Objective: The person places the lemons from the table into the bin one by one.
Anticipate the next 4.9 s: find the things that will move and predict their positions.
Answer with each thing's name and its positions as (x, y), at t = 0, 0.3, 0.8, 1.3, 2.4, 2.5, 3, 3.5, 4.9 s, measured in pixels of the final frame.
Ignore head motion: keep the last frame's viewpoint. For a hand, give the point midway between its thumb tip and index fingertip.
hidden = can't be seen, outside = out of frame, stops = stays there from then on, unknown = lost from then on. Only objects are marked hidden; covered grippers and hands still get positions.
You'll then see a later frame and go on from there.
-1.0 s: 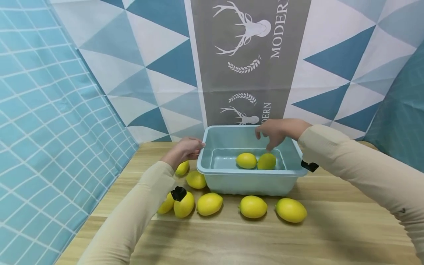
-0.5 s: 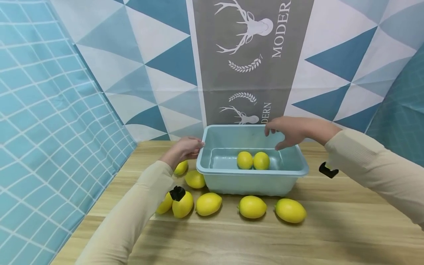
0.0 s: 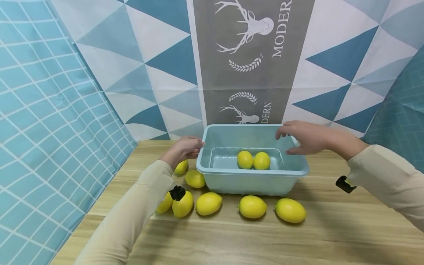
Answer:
right hand: (280, 149) (285, 155) (288, 163) (290, 166) (293, 180) (292, 183) (286, 200) (283, 213) (279, 218)

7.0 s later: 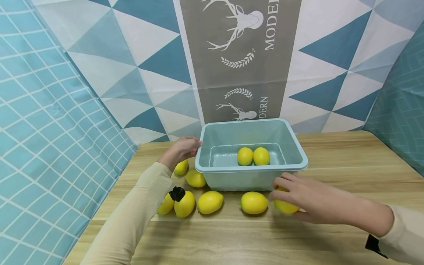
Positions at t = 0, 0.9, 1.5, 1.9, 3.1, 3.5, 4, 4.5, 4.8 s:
yellow lemon: (288, 202) (285, 179) (282, 163) (278, 153) (278, 134) (271, 132) (264, 129) (263, 128) (266, 138)
right hand: (279, 213) (279, 188) (277, 170) (274, 162) (271, 141) (264, 137) (259, 133) (257, 132) (256, 130)

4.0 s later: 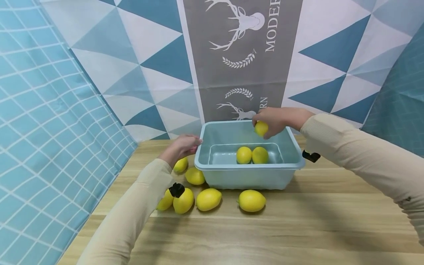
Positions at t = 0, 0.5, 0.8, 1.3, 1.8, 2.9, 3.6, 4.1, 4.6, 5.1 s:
yellow lemon: (262, 128) (262, 127) (264, 136) (261, 155) stops
right hand: (258, 133) (256, 131) (255, 130) (255, 134) (260, 139) (270, 146) (269, 153) (259, 166) (250, 183) (245, 202)

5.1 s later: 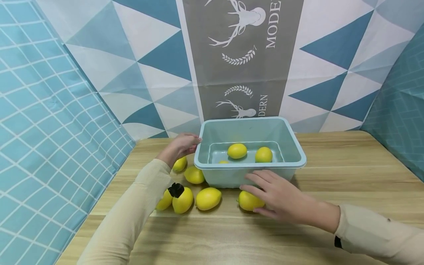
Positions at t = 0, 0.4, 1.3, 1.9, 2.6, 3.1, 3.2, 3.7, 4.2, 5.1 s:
yellow lemon: (252, 199) (252, 199) (250, 201) (251, 207) (260, 212) (260, 210) (260, 209) (259, 206) (260, 199) (261, 188)
right hand: (245, 202) (243, 207) (239, 207) (242, 215) (254, 219) (255, 218) (254, 216) (253, 214) (254, 206) (254, 196)

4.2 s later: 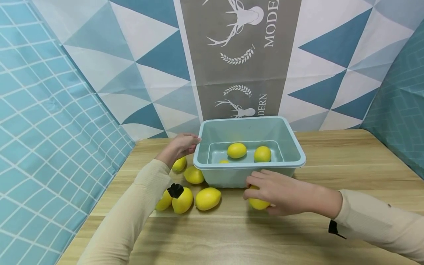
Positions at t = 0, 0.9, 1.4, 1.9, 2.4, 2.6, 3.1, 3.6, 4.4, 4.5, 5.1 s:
yellow lemon: (260, 199) (261, 188) (263, 182) (265, 175) (266, 168) (266, 164) (267, 157) (267, 150) (263, 139) (263, 138) (259, 132)
right hand: (254, 205) (253, 196) (255, 190) (257, 183) (259, 176) (259, 172) (259, 164) (261, 157) (258, 145) (257, 143) (253, 138)

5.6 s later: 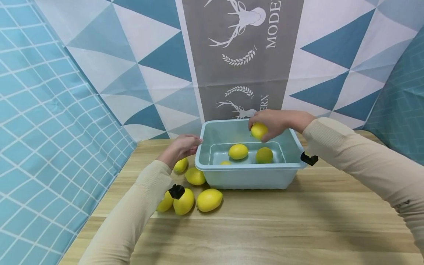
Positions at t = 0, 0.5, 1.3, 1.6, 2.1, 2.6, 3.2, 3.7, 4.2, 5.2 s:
yellow lemon: (260, 130) (256, 131) (266, 156) stops
left hand: (198, 141) (198, 141) (198, 141) (198, 141) (198, 141) (198, 141) (198, 141) (196, 143) (189, 157) (200, 189)
right hand: (253, 136) (251, 136) (268, 133) (277, 130) (286, 127) (291, 128) (291, 135) stops

